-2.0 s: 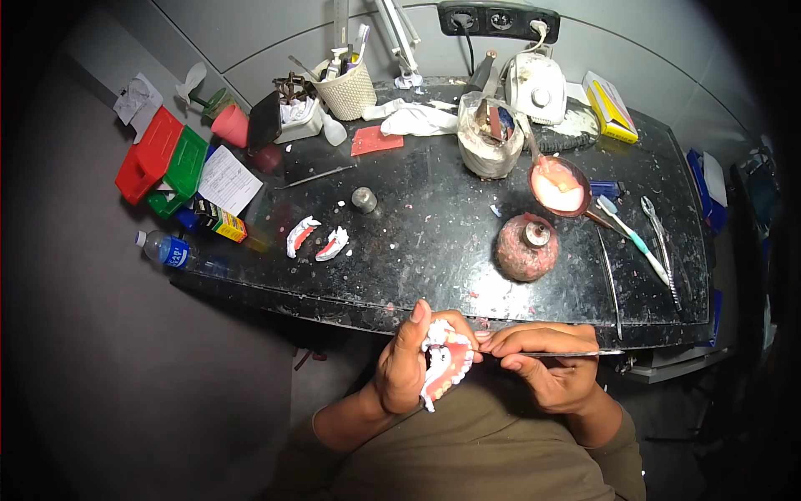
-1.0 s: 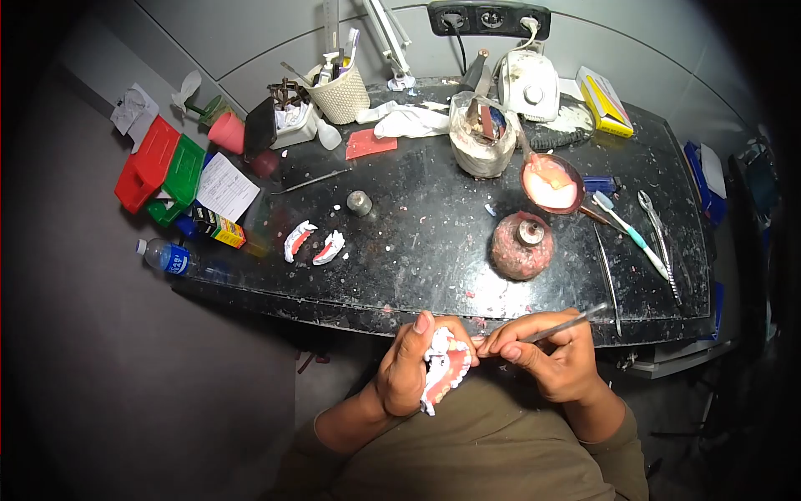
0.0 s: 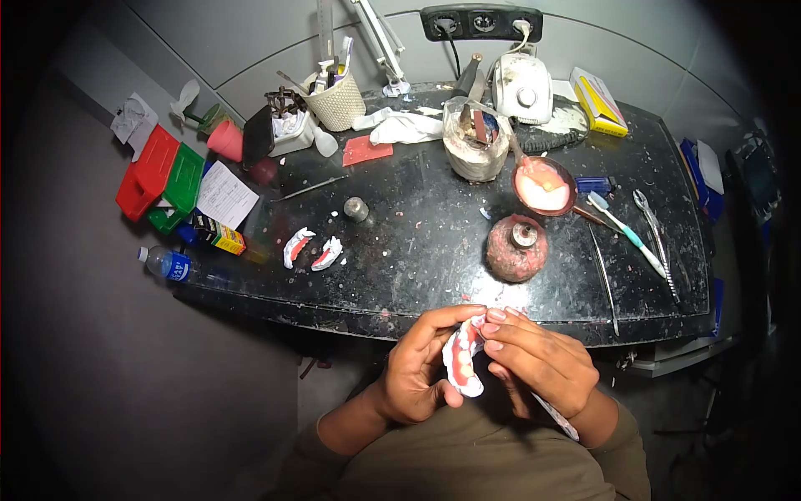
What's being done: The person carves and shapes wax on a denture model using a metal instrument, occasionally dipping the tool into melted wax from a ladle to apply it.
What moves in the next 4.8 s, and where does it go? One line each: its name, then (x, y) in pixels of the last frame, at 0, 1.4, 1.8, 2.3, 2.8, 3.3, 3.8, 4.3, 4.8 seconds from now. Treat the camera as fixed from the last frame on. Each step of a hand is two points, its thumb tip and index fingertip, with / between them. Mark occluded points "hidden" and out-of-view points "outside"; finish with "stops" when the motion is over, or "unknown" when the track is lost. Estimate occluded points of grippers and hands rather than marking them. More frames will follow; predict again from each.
white denture model with pink wax and teeth: (464, 357) (465, 351) (464, 348) (449, 349) (439, 358) stops
metal wax knife: (536, 396) (523, 403) (528, 404) (548, 357) (535, 355) (536, 357) (532, 352) stops
left hand: (455, 415)/(470, 305) (462, 401)/(464, 302) (453, 400)/(464, 303) (411, 349)/(460, 315) (400, 333)/(450, 331) (408, 340)/(450, 336) (401, 329)/(449, 334) (413, 338)/(451, 334) (412, 334)/(452, 335)
right hand: (489, 362)/(491, 342) (494, 355)/(493, 340) (497, 354)/(496, 340) (501, 344)/(501, 328) (486, 351)/(482, 341) stops

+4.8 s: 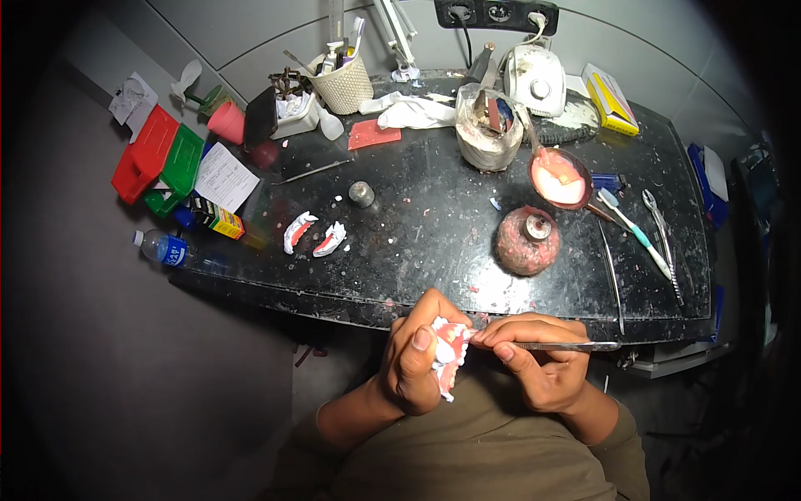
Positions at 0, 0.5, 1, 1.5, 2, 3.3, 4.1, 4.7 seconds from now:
white denture model with pink wax and teeth: (449, 353) (444, 351) (442, 348) (445, 351) (441, 365) (442, 370) (451, 345) (449, 346)
metal wax knife: (546, 346) (541, 352) (540, 351) (544, 337) (587, 314) (547, 436) (554, 388) (548, 386)
left hand: (423, 327)/(460, 327) (408, 305)/(458, 330) (404, 296)/(459, 327) (408, 307)/(458, 328) (388, 320)/(467, 341) (386, 314)/(471, 342) (399, 276)/(474, 329) (398, 278)/(470, 330)
right hand: (498, 343)/(491, 338) (493, 346)/(488, 340) (491, 346)/(487, 339) (497, 335)/(488, 331) (565, 332)/(552, 319) (510, 428)/(495, 356) (493, 379)/(501, 362) (485, 372)/(492, 360)

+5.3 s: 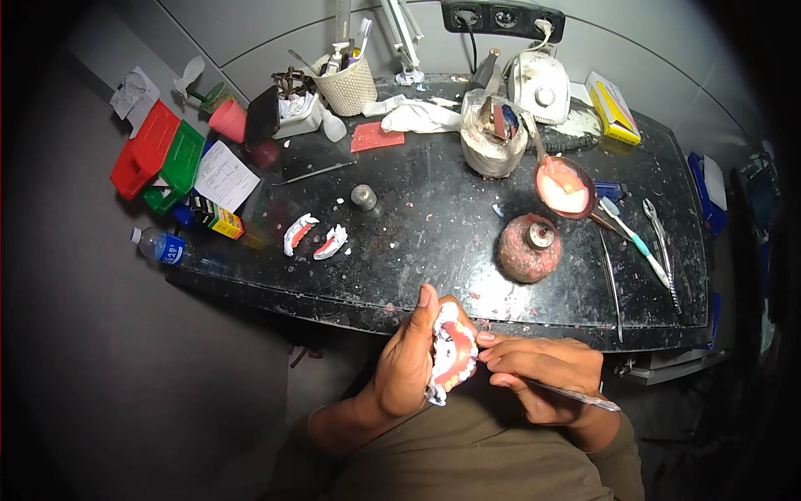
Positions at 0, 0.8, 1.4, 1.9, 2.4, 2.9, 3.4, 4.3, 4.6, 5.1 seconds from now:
white denture model with pink wax and teeth: (452, 352) (452, 341) (462, 354) (461, 351) (453, 352) (454, 354) (453, 355) (461, 350) (498, 346) (491, 362)
metal wax knife: (551, 388) (576, 365) (550, 404) (550, 404) (557, 383) (548, 402) (547, 401) (603, 349) (601, 374) (565, 413)
left hand: (411, 283)/(470, 340) (395, 282)/(473, 317) (394, 316)/(470, 323) (393, 314)/(466, 322) (411, 285)/(472, 339) (425, 283)/(478, 346) (432, 288)/(473, 347) (418, 298)/(477, 330) (464, 397)/(484, 301) (482, 421)/(494, 314)
right hand: (488, 377)/(496, 365) (537, 389)/(550, 355) (502, 372)/(505, 355) (503, 365)/(505, 351) (506, 370)/(511, 355) (494, 388)/(492, 375) (492, 386)/(491, 374) (545, 362)/(558, 348) (544, 364)/(563, 341) (515, 369)/(523, 349)

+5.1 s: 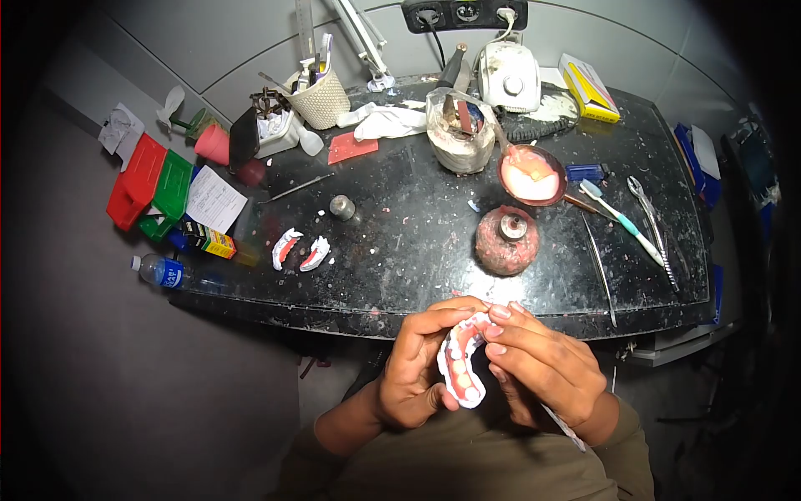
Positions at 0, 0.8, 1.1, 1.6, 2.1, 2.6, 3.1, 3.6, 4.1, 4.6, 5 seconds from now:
white denture model with pink wax and teeth: (463, 358) (461, 357) (461, 355) (456, 344) (424, 355) (421, 355) (424, 353) (422, 353) (455, 330) (460, 360) (461, 361)
metal wax knife: (544, 407) (542, 406) (540, 406) (554, 360) (527, 367) (523, 368) (524, 360) (525, 360) (582, 334) (535, 413) (535, 413)
left hand: (457, 418)/(463, 311) (456, 414)/(461, 312) (453, 418)/(459, 310) (399, 361)/(462, 309) (362, 310)/(452, 327) (364, 307)/(451, 332) (363, 304)/(450, 334) (362, 301)/(449, 334) (424, 366)/(438, 299) (469, 421)/(442, 326) unknown
right hand: (491, 364)/(493, 344) (494, 359)/(492, 342) (497, 358)/(494, 342) (509, 341)/(511, 322) (478, 358)/(474, 351) (474, 358)/(471, 353) (475, 353)/(472, 349) (474, 357)/(472, 353) (549, 343)/(552, 324) (480, 382)/(484, 354) (480, 377)/(486, 355)

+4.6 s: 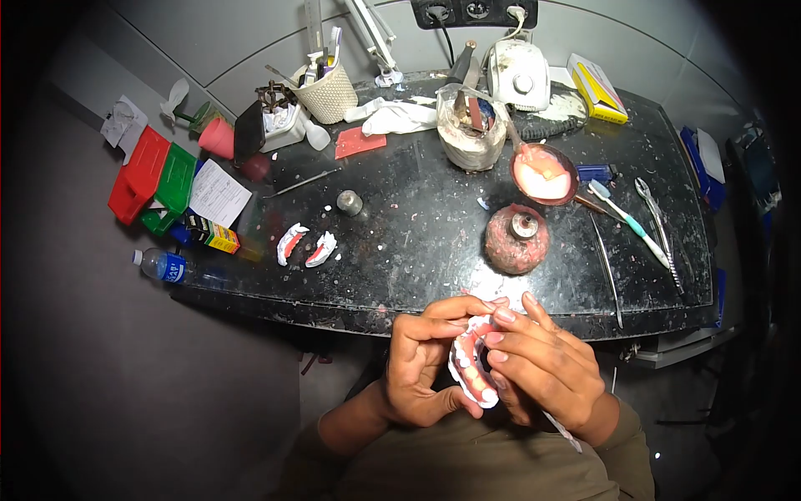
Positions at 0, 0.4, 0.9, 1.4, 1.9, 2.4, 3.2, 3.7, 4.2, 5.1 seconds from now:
white denture model with pink wax and teeth: (472, 359) (472, 360) (475, 361) (474, 360) (469, 352) (449, 355) (449, 353) (441, 370) (428, 415) (454, 337)
metal wax knife: (546, 413) (546, 413) (550, 412) (551, 411) (567, 368) (558, 358) (559, 351) (599, 321) (607, 356) (611, 328)
right hand: (491, 382)/(496, 353) (490, 377)/(498, 354) (495, 370)/(504, 353) (498, 368)/(503, 352) (518, 346)/(518, 332) (508, 347)/(503, 341) (507, 344)/(501, 338) (577, 336)/(567, 321) (564, 373)/(564, 346) (600, 333)/(558, 295)

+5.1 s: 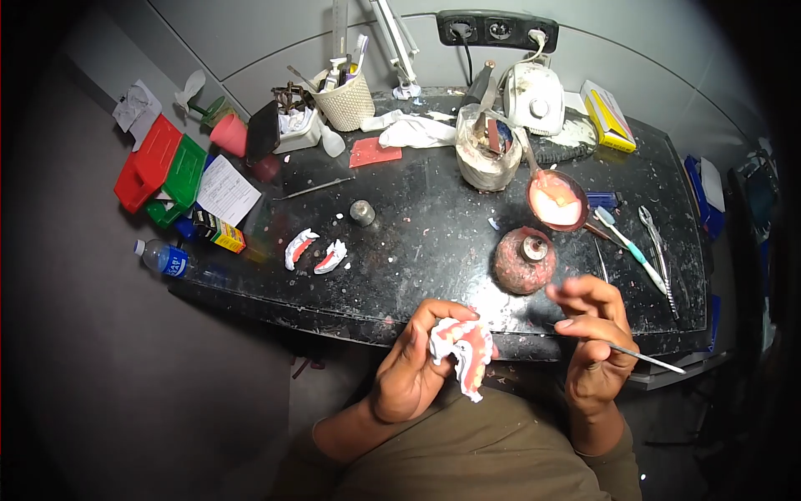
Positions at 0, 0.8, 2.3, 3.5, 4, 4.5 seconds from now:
white denture model with pink wax and teeth: (464, 352) (485, 368) (479, 360) (481, 362) (460, 359) (455, 365)
metal wax knife: (613, 348) (552, 423) (536, 431) (552, 406) (557, 362) (554, 363)
left hand: (405, 317)/(470, 319) (488, 423)/(482, 316) (490, 399)/(473, 327) (494, 403)/(477, 318) (433, 362)/(474, 315) (432, 372)/(480, 332)
right hand: (604, 352)/(565, 316) (508, 385)/(507, 362) (478, 405)/(498, 357) (505, 377)/(513, 346) (510, 354)/(506, 344) (506, 355)/(501, 350)

